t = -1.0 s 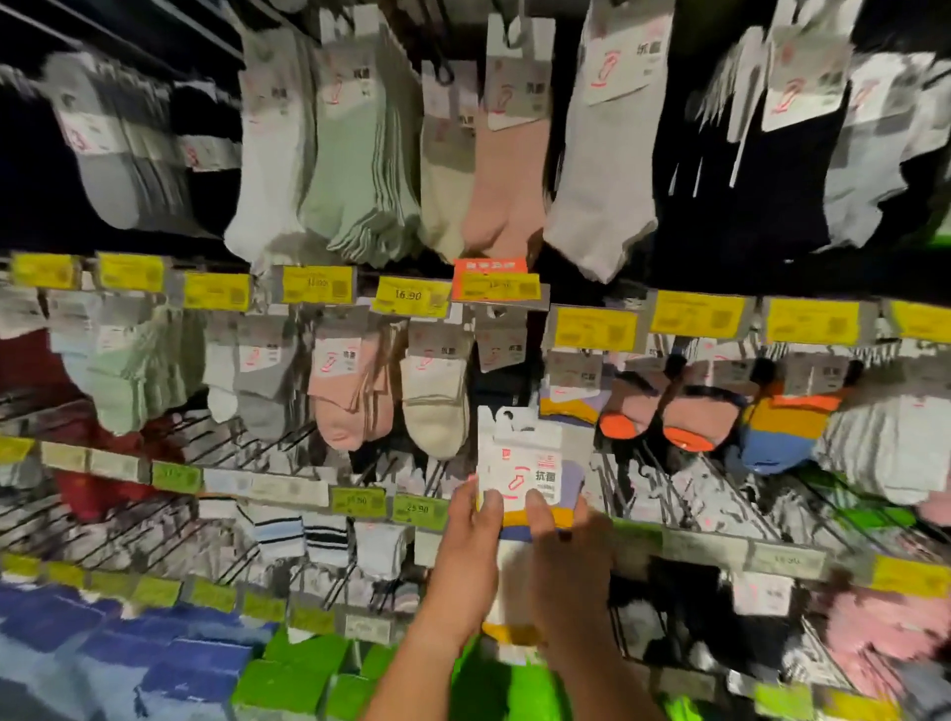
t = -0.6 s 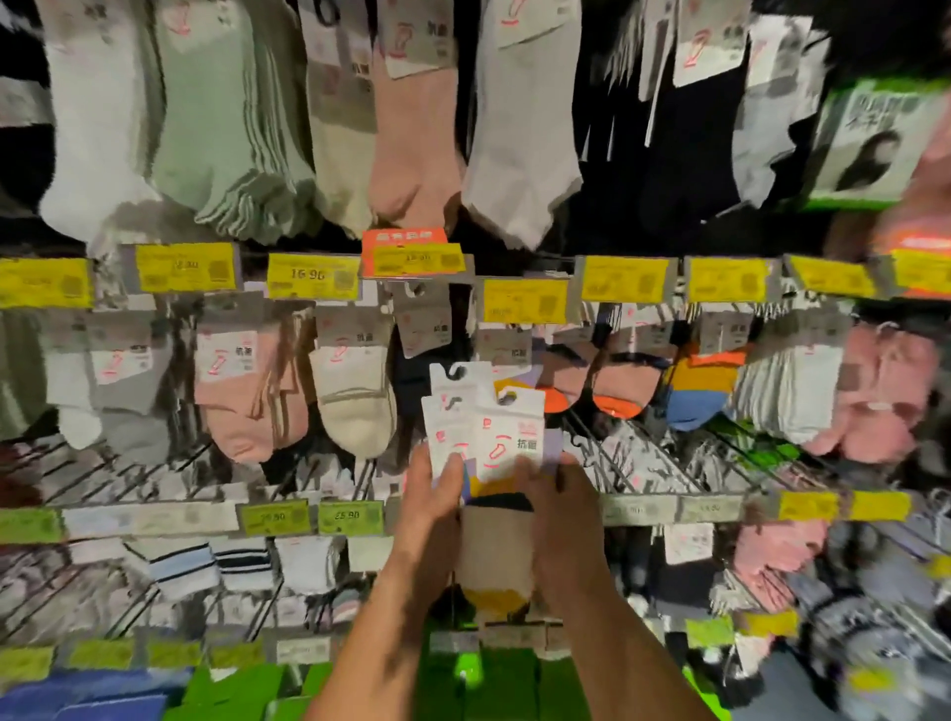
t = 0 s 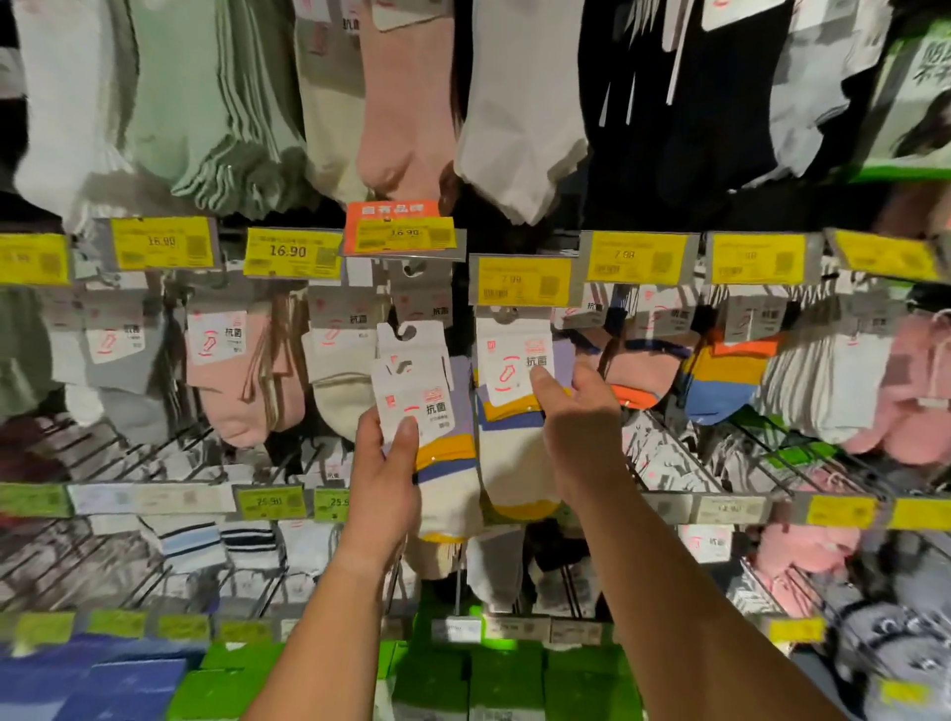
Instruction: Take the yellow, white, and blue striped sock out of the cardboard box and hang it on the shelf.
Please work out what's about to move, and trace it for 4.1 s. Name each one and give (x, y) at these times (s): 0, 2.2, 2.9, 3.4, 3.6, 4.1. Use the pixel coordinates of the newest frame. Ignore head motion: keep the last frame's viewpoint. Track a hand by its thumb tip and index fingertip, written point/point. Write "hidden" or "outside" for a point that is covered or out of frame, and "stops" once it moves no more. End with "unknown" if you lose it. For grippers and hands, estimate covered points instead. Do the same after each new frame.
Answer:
yellow, white and blue striped socks: (438, 450) (507, 408) (508, 358) hidden hidden hidden
yellow, white and blue striped socks: hidden (433, 428) (501, 460) (514, 420) (512, 412) (507, 390)
left hand: (407, 413)/(407, 392) (404, 399)/(412, 398) (486, 428)/(492, 433) (491, 386)/(495, 404) (489, 371)/(489, 392) (500, 400)/(468, 406)
right hand: (534, 363)/(535, 368) (531, 358)/(520, 370) (530, 403)/(530, 422) (534, 392)/(539, 380) (537, 382)/(536, 369) (518, 407)/(531, 400)

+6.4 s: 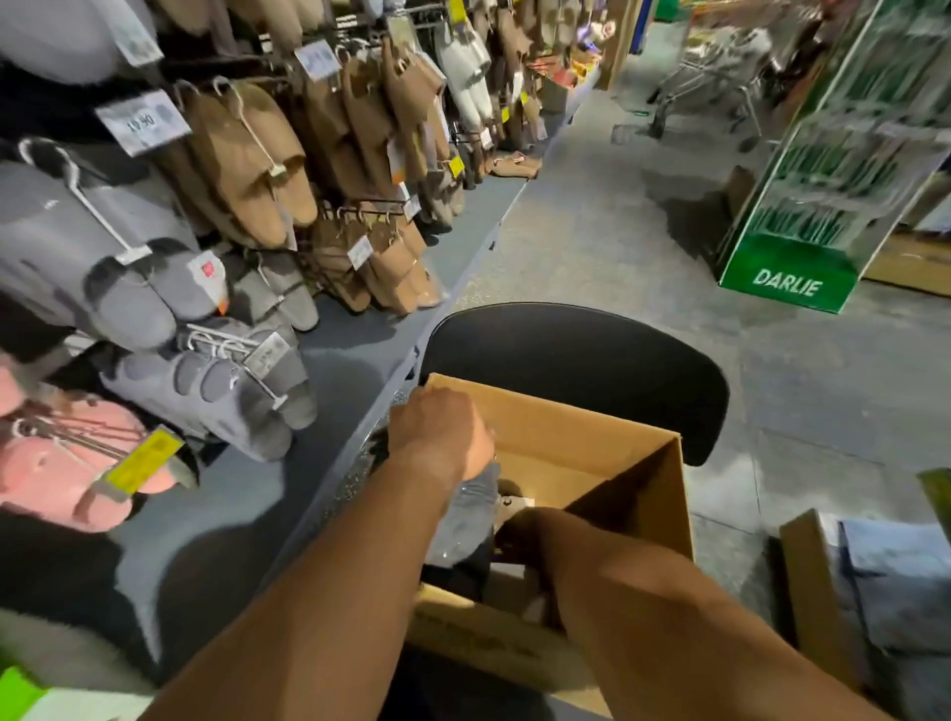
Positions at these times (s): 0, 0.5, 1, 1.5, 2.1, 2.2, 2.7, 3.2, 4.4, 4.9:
left hand: (490, 420)/(455, 421) (483, 428)/(459, 424) (539, 436)/(504, 448) unknown

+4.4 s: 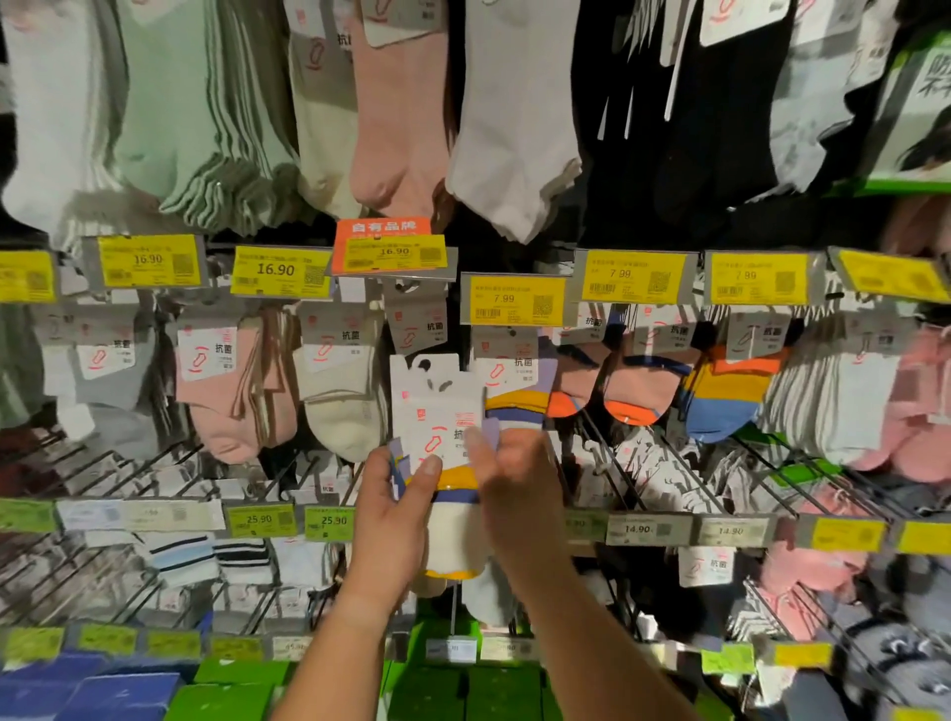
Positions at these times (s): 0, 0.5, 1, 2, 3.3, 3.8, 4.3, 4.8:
yellow, white and blue striped socks: (453, 479) (508, 444) (506, 415) hidden hidden hidden hidden hidden
yellow, white and blue striped socks: hidden (425, 463) (418, 458) (510, 440) (501, 420) (505, 425) (508, 429) (508, 416)
left hand: (431, 460)/(425, 442) (390, 450)/(409, 459) (379, 444)/(402, 452) (488, 411)/(502, 419) (471, 357)/(511, 374) unknown
right hand: (473, 427)/(493, 459) (536, 389)/(536, 407) (528, 358)/(537, 387) (524, 455)/(530, 421) (531, 372)/(518, 377) unknown

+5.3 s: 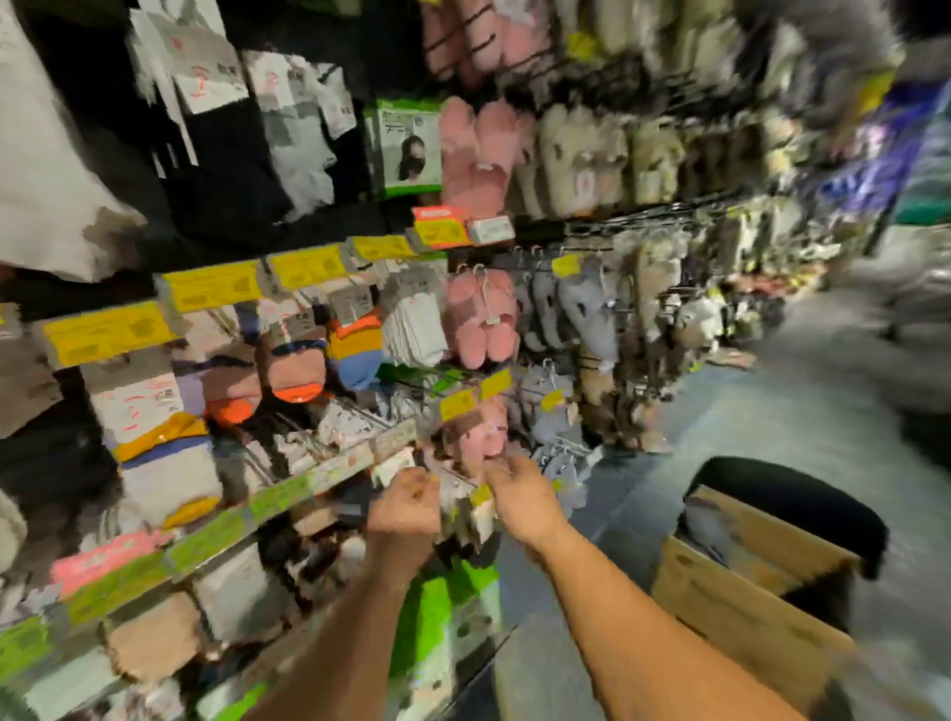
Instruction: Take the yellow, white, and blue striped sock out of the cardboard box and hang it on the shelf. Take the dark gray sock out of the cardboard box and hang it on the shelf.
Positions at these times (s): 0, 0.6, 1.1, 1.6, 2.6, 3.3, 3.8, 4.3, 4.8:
dark gray socks: (707, 528) (707, 528) (707, 528) (715, 512) (715, 407) (552, 386) (255, 666) hidden hidden
left hand: (431, 479)/(434, 476) (722, 480)/(716, 495) (697, 453)/(688, 468) (703, 497)/(702, 500) (717, 395)/(714, 410) (542, 359)/(515, 376) (201, 670)/(193, 647) unknown
right hand: (490, 463)/(494, 474) (825, 508)/(833, 516) (775, 496)/(771, 507) (717, 478)/(725, 491) (716, 404)/(710, 402) (535, 366)/(531, 369) (201, 631)/(210, 621) unknown

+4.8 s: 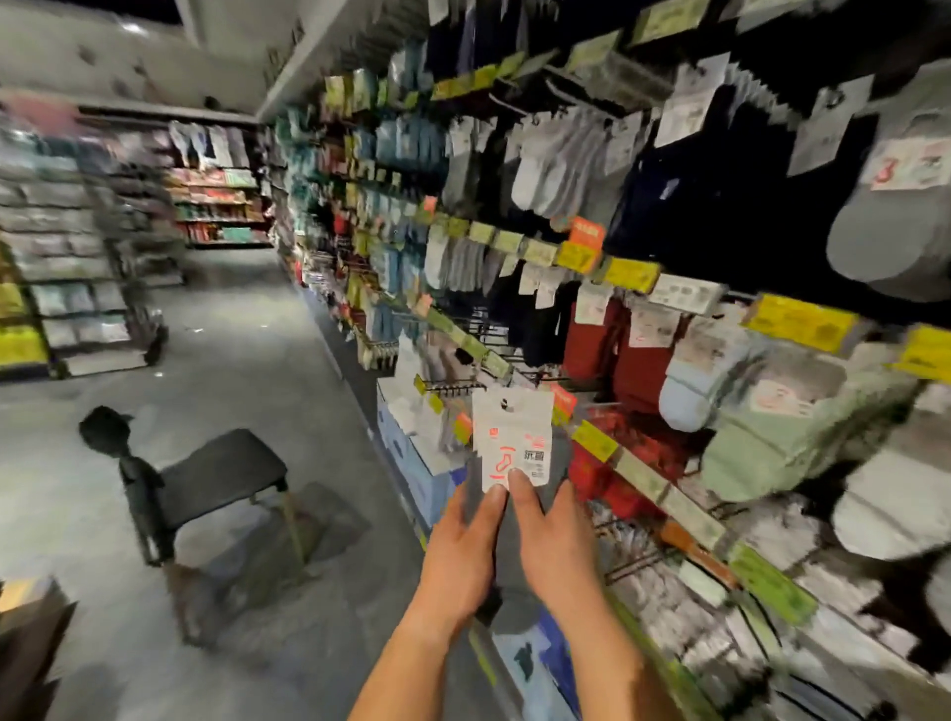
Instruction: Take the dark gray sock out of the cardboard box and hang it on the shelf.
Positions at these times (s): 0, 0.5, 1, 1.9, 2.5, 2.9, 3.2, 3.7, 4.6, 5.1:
dark gray socks: (511, 513) (423, 378) (418, 318) (398, 286) (403, 275) (405, 274) (402, 276) (406, 268) (438, 264) (456, 258)
left hand: (497, 479)/(503, 460) (412, 354)/(423, 351) (410, 299)/(421, 299) (395, 266)/(411, 278) (403, 261)/(413, 263) (407, 259)/(418, 262) (404, 257)/(417, 261) (405, 261)/(414, 260) (402, 262)/(405, 259) (402, 254)/(405, 251)
right hand: (510, 468)/(525, 468) (421, 347)/(437, 358) (418, 297)/(432, 307) (403, 276)/(409, 279) (411, 265)/(415, 268) (412, 264)/(419, 262) (409, 264)/(417, 261) (416, 252)/(422, 246) (445, 244)/(453, 244) (458, 248)/(469, 260)

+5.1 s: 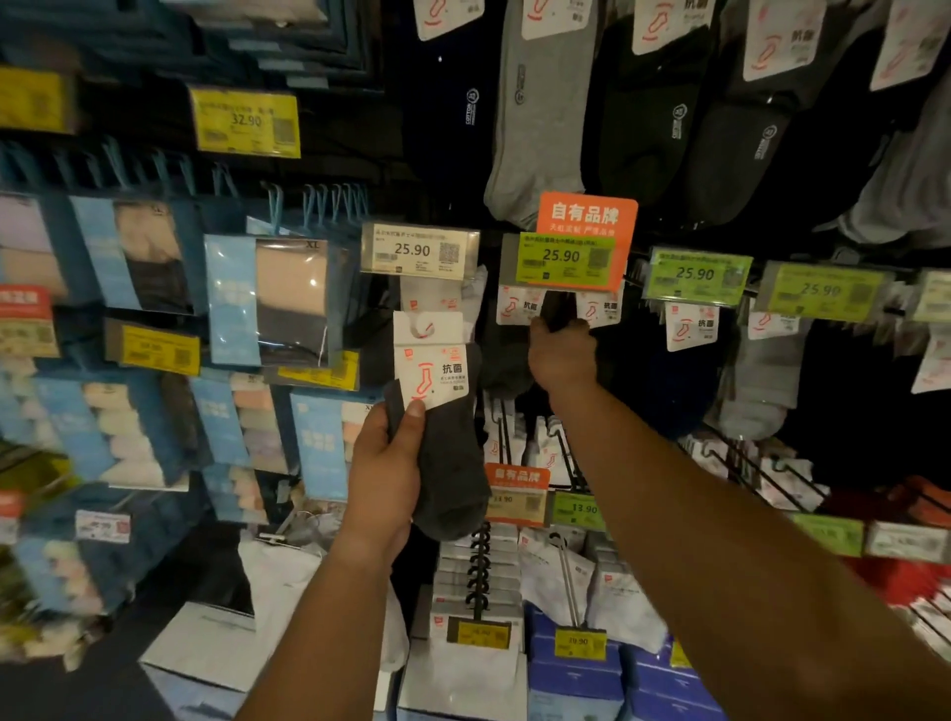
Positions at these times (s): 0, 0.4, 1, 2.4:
dark gray socks: (441, 428) (540, 410) (542, 387) (528, 358)
left hand: (418, 401)/(426, 386) (517, 374)/(527, 376) (520, 344)/(531, 352) (518, 329)/(505, 355)
right hand: (535, 315)/(552, 332) (548, 365)/(546, 359) (550, 328)/(540, 324) (536, 311)/(537, 341)

